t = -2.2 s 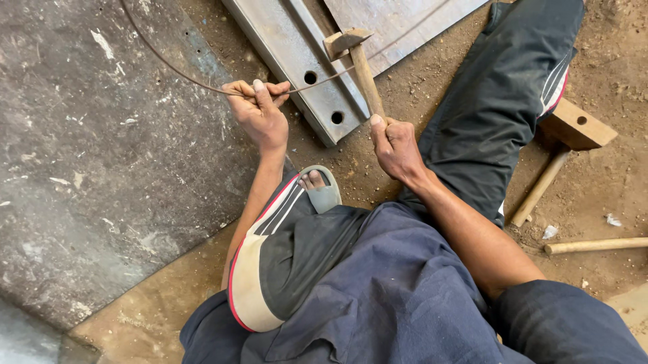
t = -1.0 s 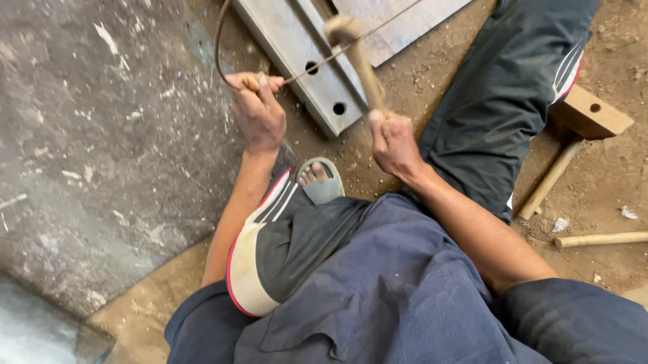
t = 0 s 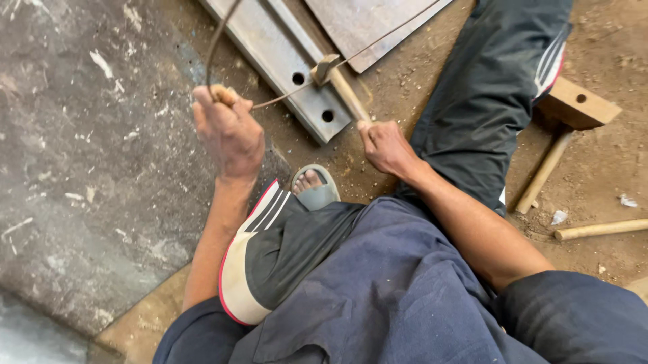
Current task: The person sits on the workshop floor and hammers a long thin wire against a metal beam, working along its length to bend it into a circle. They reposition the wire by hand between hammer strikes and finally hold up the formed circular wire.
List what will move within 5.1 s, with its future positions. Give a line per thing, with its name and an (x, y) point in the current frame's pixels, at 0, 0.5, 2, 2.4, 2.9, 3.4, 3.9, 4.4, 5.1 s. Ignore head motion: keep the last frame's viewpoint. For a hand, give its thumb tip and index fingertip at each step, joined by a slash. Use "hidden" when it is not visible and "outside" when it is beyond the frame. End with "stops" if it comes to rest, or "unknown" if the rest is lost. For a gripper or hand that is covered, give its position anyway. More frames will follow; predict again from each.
small metal hammer with wooden handle: (346, 93) (344, 92) (352, 97) (352, 98) (354, 95) (359, 88) (357, 94) (362, 88) (349, 91)
long thin curved wire: (210, 83) (220, 108) (243, 80) (213, 94) (231, 99) (247, 111) (253, 111) (241, 100) (239, 90)
left hand: (234, 96)/(230, 101) (270, 99)/(265, 105) (239, 96)/(238, 82) (250, 99)/(243, 102) (273, 101)/(268, 108) (279, 111)/(275, 118) (271, 113)/(265, 113) (261, 110)/(248, 105) (250, 109)/(242, 106)
right hand: (358, 126)/(373, 145) (360, 125)/(374, 144) (369, 130)/(379, 153) (364, 132)/(379, 152) (363, 128)/(379, 149) (371, 126)/(378, 145) (371, 131)/(378, 155) (369, 129)/(375, 147) (363, 125)/(374, 139)

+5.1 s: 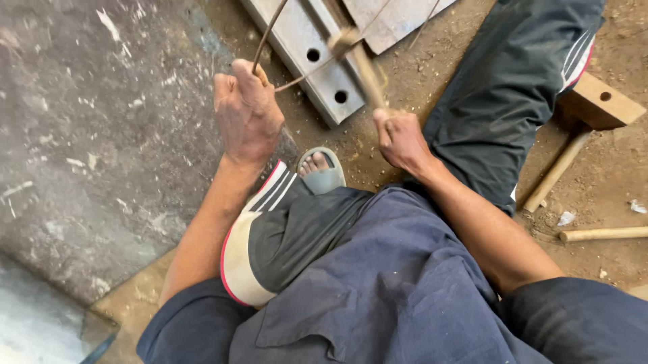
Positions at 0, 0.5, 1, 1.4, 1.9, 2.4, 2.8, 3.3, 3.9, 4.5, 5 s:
long thin curved wire: (256, 61) (229, 72) (248, 68) (240, 69) (241, 60) (235, 56) (230, 61) (231, 83) (240, 80) (234, 63) (236, 49)
left hand: (266, 82)/(258, 77) (283, 74)/(278, 78) (276, 79)/(269, 85) (269, 77)/(262, 85) (259, 76)/(251, 79) (251, 74)/(244, 72) (246, 79)/(237, 75) (277, 79)/(271, 84) (269, 79)/(264, 85) (261, 73)/(249, 75) (255, 69)/(248, 67)

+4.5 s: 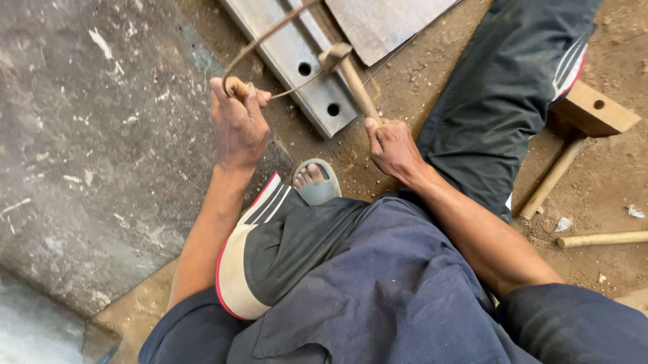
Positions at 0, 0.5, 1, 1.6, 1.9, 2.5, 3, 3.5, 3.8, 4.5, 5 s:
small metal hammer with wooden handle: (356, 87) (370, 78) (360, 76) (353, 84) (354, 85) (410, 145) (415, 162) (415, 162) (415, 162) (421, 153) (374, 52)
long thin curved wire: (225, 79) (225, 66) (222, 59) (224, 61) (224, 60) (192, 73) (205, 77) (208, 80) (198, 81) (161, 51) (148, 80)
left hand: (252, 87)/(240, 90) (245, 84)/(238, 83) (242, 83)/(232, 84) (244, 84)/(236, 82) (242, 82)/(234, 82) (250, 89)/(239, 85) (270, 97)/(261, 95) (263, 98)/(253, 96) (217, 98)/(216, 90) (168, 53)/(194, 71) (167, 95)/(193, 100)
right hand: (372, 121)/(383, 143) (376, 118)/(382, 135) (374, 118)/(384, 135) (373, 120)/(378, 129) (379, 121)/(388, 137) (401, 160)/(421, 166) (383, 74)/(383, 84) (395, 67)/(393, 70) (379, 91)/(382, 98) (405, 149)/(417, 144) (384, 93)/(387, 116)

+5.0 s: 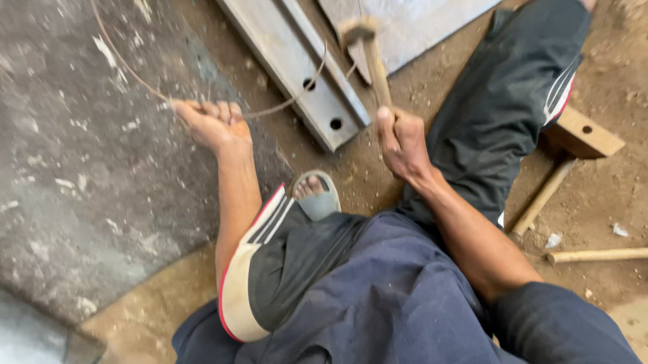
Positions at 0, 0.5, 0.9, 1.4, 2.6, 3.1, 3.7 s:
small metal hammer with wooden handle: (377, 73) (367, 56) (361, 57) (388, 67) (365, 62) (436, 78) (434, 70)
long thin curved wire: (152, 90) (142, 94) (156, 78) (201, 71) (198, 58) (113, 122) (103, 153)
left hand: (169, 105)/(196, 111) (151, 106)/(183, 114) (165, 92)/(194, 103) (219, 96)/(235, 101) (202, 91)/(216, 96) (146, 137)/(176, 130) (190, 158)/(168, 163)
right hand: (385, 111)/(386, 132) (368, 94)/(373, 119) (369, 96)/(378, 119) (387, 102)/(389, 126) (369, 92)/(379, 117) (408, 106)/(414, 123) (379, 121)/(364, 137)

